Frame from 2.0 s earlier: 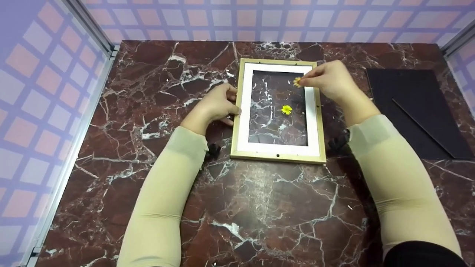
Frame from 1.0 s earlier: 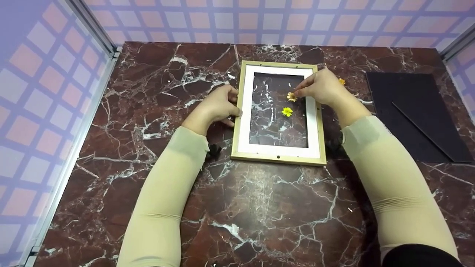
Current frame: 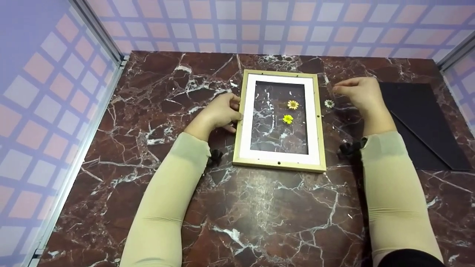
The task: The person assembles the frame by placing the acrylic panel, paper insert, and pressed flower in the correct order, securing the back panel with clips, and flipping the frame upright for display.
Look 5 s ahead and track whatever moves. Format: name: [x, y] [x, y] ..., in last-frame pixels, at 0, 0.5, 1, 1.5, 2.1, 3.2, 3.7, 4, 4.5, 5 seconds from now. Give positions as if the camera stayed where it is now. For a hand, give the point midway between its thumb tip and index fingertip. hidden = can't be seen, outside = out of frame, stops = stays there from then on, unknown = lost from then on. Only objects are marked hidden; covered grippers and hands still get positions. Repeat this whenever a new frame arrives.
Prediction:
white pressed daisy: [329, 104] [329, 104] [329, 104] [328, 103] [328, 103] [327, 103] [329, 102] [329, 98] [324, 90] [304, 80]
right hand: [328, 85] [329, 91] [328, 96] [327, 101] [326, 101] [326, 100] [327, 99] [328, 96] [324, 88] [302, 80]

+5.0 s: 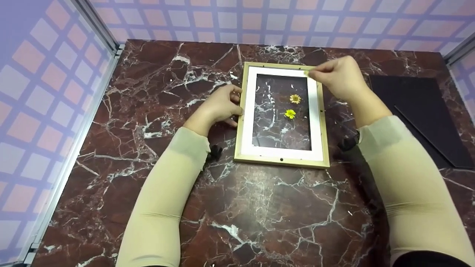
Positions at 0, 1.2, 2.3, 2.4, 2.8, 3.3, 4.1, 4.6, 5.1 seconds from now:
white pressed daisy: [307, 73] [269, 87] [268, 92] stops
right hand: [305, 73] [269, 84] [295, 73] [304, 70] [333, 65] [342, 74] [342, 80] [342, 81] [336, 78]

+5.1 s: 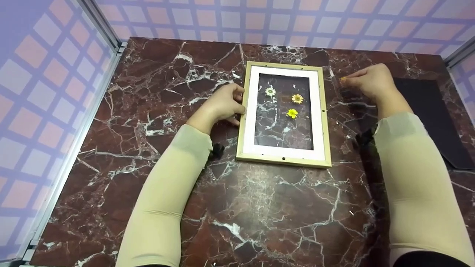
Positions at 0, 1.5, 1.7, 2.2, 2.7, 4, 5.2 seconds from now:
small deep orange pressed flower: [343, 79] [272, 109] [271, 112] stops
right hand: [338, 78] [271, 109] [269, 111] [267, 113] [276, 102] [430, 94] unknown

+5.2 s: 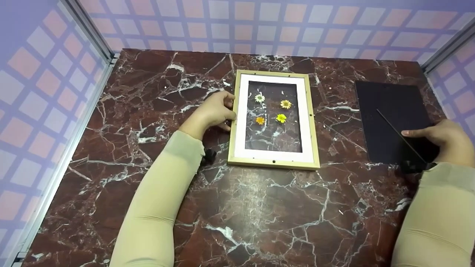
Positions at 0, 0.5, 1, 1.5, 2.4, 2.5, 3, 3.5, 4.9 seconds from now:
black back panel with stand: hidden [390, 122] [382, 116] [377, 100] [342, 83] [334, 84] [306, 91] [286, 101] [276, 112]

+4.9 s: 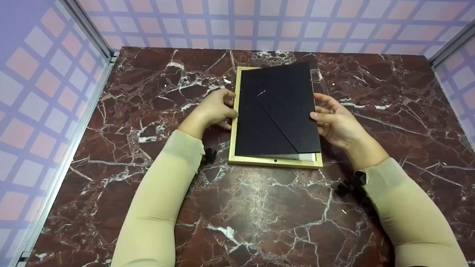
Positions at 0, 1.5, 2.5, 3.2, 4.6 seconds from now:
black back panel with stand: [277, 111] [275, 113] [275, 114] [277, 118] [278, 122]
right hand: [308, 102] [305, 114] [306, 110] [308, 86] [299, 85]

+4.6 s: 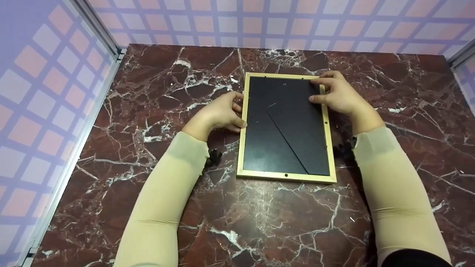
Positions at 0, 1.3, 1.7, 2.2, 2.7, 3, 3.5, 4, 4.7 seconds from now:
right hand: [308, 86] [317, 87] [315, 89] [319, 86] [325, 121] [321, 132] stops

